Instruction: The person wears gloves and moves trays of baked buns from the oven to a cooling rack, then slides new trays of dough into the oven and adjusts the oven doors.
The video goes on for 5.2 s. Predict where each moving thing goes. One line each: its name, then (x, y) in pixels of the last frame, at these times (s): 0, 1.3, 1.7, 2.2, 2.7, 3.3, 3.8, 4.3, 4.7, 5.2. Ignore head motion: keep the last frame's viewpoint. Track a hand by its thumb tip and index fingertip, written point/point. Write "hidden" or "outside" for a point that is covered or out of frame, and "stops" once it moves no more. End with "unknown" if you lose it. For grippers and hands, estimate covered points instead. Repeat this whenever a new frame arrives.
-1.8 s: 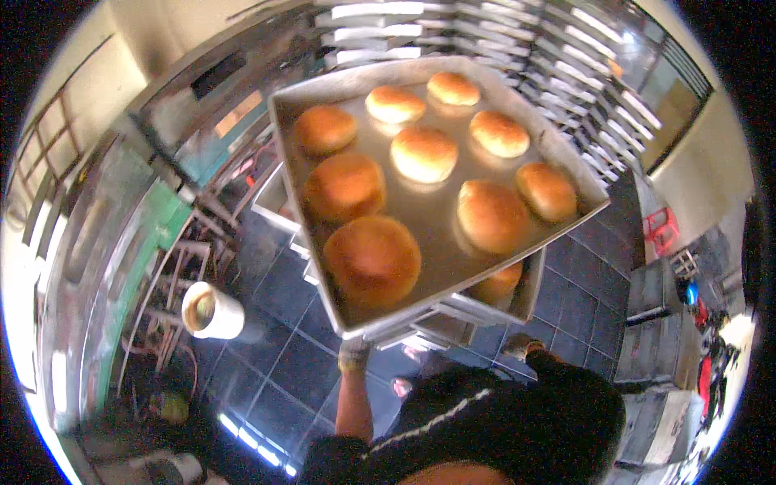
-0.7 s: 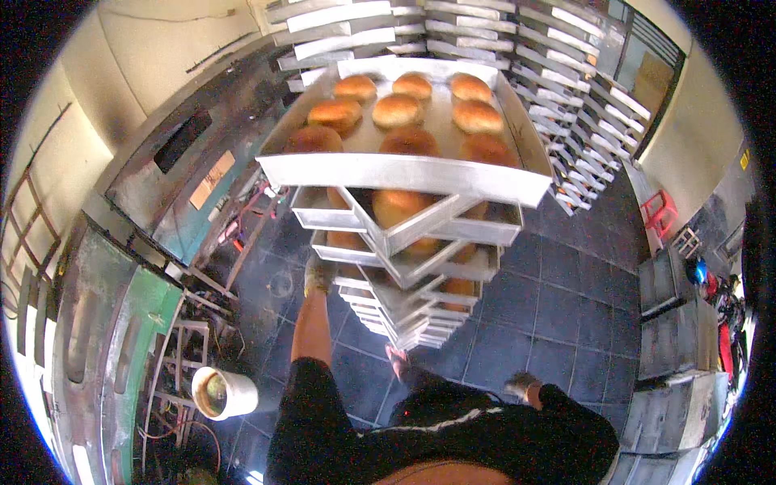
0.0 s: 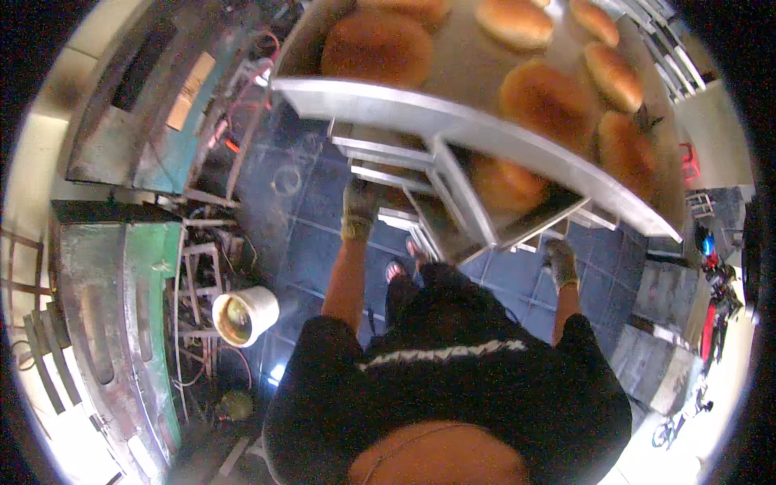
tall crisscrossed stack of metal bun trays: (461, 176) (492, 34) (503, 8) (509, 18) (533, 12) (187, 264) stops
left hand: (385, 186)/(383, 180) (427, 24)/(426, 21) (422, 34)/(416, 33) (450, 22)/(443, 16) (489, 7)/outside (484, 49)/(470, 45) (393, 247)/(375, 247) (431, 392)/(434, 389) (430, 385)/(428, 387) (234, 457)/(234, 456)
right hand: (547, 251)/(547, 246) (542, 68)/(559, 51) (541, 71)/(555, 64) (555, 76)/(568, 65) (573, 48)/(586, 37) (567, 63)/(582, 52) (487, 148)/(481, 140) (323, 264)/(321, 259) (245, 368)/(244, 365) (157, 366)/(160, 365)

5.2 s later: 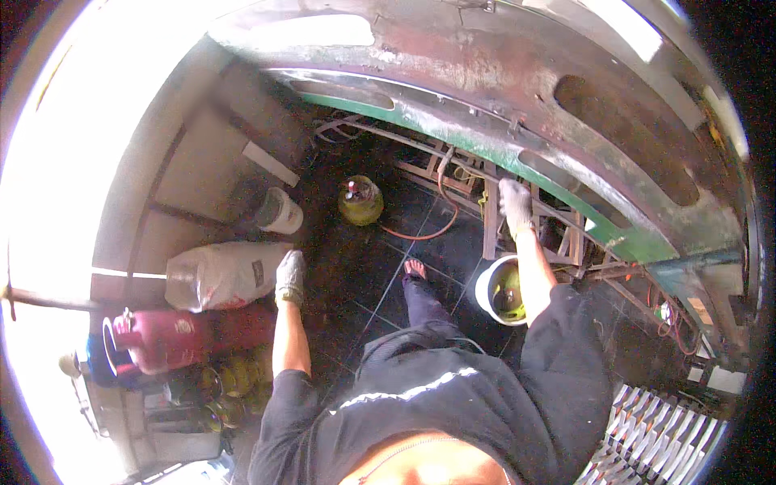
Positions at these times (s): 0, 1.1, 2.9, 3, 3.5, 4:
long green metal oven door: (473, 145) (420, 181) (453, 191) stops
square metal tray of nine buns: hidden hidden (600, 200) (601, 214) (599, 224) (595, 230)
left hand: (303, 264)/(305, 263) (389, 180)/(393, 185) (395, 287)/(393, 281) (357, 294)/(363, 284) (323, 307)/(327, 299) (384, 184)/(380, 184)
right hand: (504, 182)/(503, 188) (434, 143)/(442, 136) (572, 208)/(581, 208) (569, 256)/(576, 256) (552, 222)/(547, 222) (569, 245)/(574, 255)

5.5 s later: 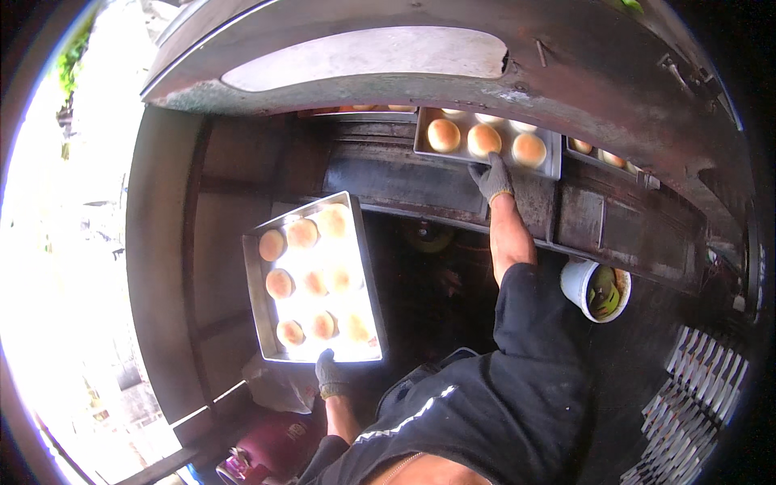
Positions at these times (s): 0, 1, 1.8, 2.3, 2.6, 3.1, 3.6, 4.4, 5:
square metal tray of nine buns: (314, 283) (597, 364) (688, 214) (682, 199) stops
square metal tray of nine buns: (610, 159) (610, 159) (610, 159) (610, 159) (610, 159) (610, 159) (610, 159) (616, 180) (605, 171)
left hand: (329, 352)/(332, 348) (499, 351)/(503, 322) (567, 355)/(563, 344) (523, 375)/(525, 372) (541, 370)/(544, 363) (489, 398)/(491, 391) (483, 415)/(479, 409) (486, 362)/(476, 355) (426, 428)/(419, 424)
right hand: (489, 153)/(483, 150) (625, 387)/(620, 377) (670, 226)/(667, 229) (650, 265)/(654, 249) (612, 357)/(610, 354) (606, 396)/(609, 393) (605, 206)/(608, 198) (597, 243)/(601, 232) (528, 336)/(539, 315)

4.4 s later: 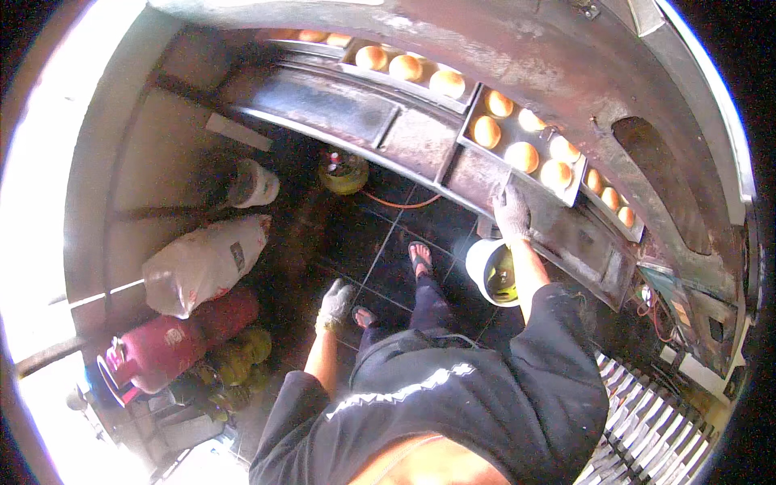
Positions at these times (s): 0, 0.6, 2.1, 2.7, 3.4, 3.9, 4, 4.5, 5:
square metal tray of nine buns: (309, 38) (309, 38) (309, 38) (309, 38) (269, 70) (232, 127) (239, 111) (306, 53) (301, 39)
left hand: (352, 292)/(346, 285) (295, 366)/(290, 361) (220, 255)/(224, 248) (205, 258)/(208, 255) (239, 119)/(251, 124) (202, 138)/(210, 139) (206, 125)/(215, 123) (188, 185)/(190, 186) (202, 213)/(203, 202)
right hand: (496, 198)/(504, 190) (401, 275)/(419, 258) (303, 255)/(314, 253) (297, 127)/(311, 122) (243, 122)/(253, 116) (254, 167)/(261, 160) (259, 153)/(266, 147) (301, 66)/(315, 66) (287, 89)/(293, 86)

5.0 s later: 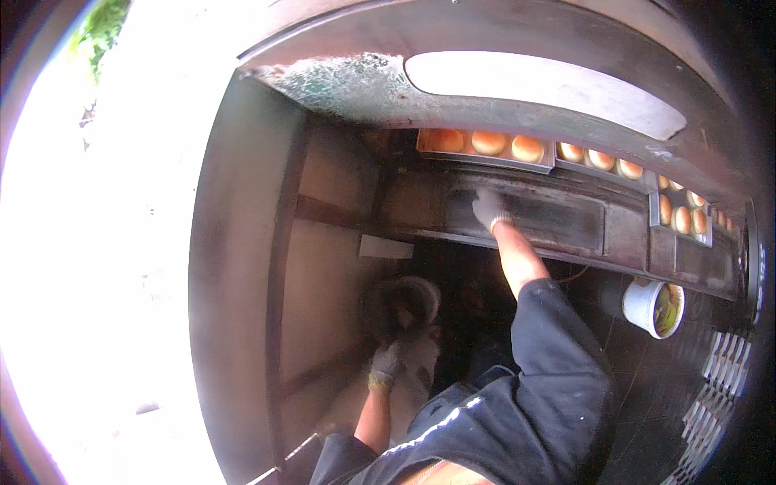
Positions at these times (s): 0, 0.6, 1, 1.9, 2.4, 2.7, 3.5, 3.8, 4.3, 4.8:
square metal tray of nine buns: (601, 160) (601, 160) (601, 160) (601, 160) (601, 160) (601, 160) (601, 160) (602, 162) (618, 172) (618, 172)
left hand: (403, 360)/(397, 346) (455, 423)/(445, 412) (488, 466)/(482, 461) (579, 444)/(581, 436) (576, 440)/(573, 437) (543, 455)/(548, 451) (520, 435)/(513, 431) (533, 433)/(523, 435) (540, 410)/(530, 401) (540, 462)/(532, 460)
right hand: (478, 200)/(480, 193) (587, 409)/(590, 404) (590, 405)/(592, 387) (640, 449)/(638, 451) (659, 422)/(659, 415) (663, 387)/(664, 383) (623, 203)/(624, 190) (615, 189)/(617, 175) (626, 331)/(624, 317) (702, 286)/(700, 274)

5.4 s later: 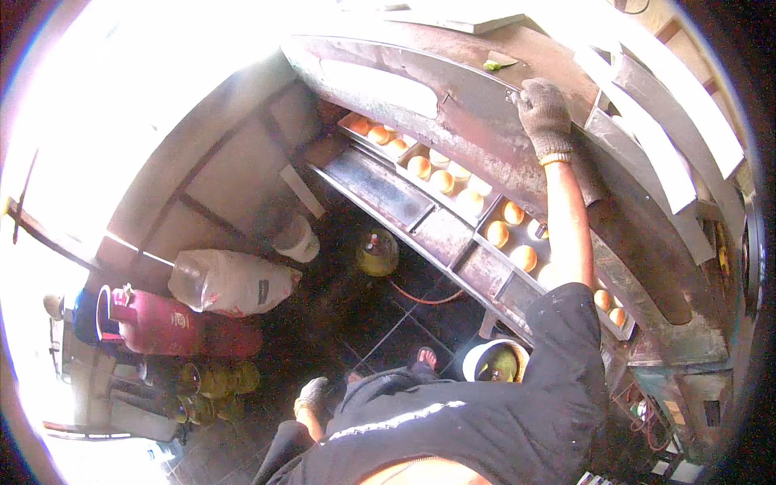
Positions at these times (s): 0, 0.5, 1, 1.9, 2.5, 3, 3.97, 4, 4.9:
long rusty oven door with oval windows: (503, 145) (504, 147) (494, 203) (475, 235) stops
square metal tray of nine buns: hidden hidden (347, 95) (357, 79) (338, 83) (290, 118) (326, 119) stops
square metal tray of nine buns: hidden hidden (446, 130) (453, 115) (428, 117) (360, 165) (414, 174) (418, 173) (425, 177)
square metal tray of nine buns: hidden hidden (576, 194) (576, 194) (576, 194) (576, 194) (576, 194) (576, 194) (565, 221)
square metal tray of nine buns: hidden hidden hidden hidden hidden hidden (648, 270) (648, 270) (648, 315)
left hand: (326, 384)/(329, 386) (326, 409)/(327, 408) (281, 338)/(284, 337) (256, 289)/(254, 288) (255, 291)/(255, 288) (251, 304)/(254, 302) (379, 264)/(365, 226) (385, 262)/(371, 227) (401, 263)/(393, 236)
right hand: (518, 93)/(525, 83) (540, 148)/(546, 117) (487, 256)/(492, 240) (410, 118)/(426, 106) (385, 117)/(396, 119) (321, 164)/(337, 166) (562, 258)/(575, 255) (574, 254)/(586, 250) (586, 304)/(599, 312)

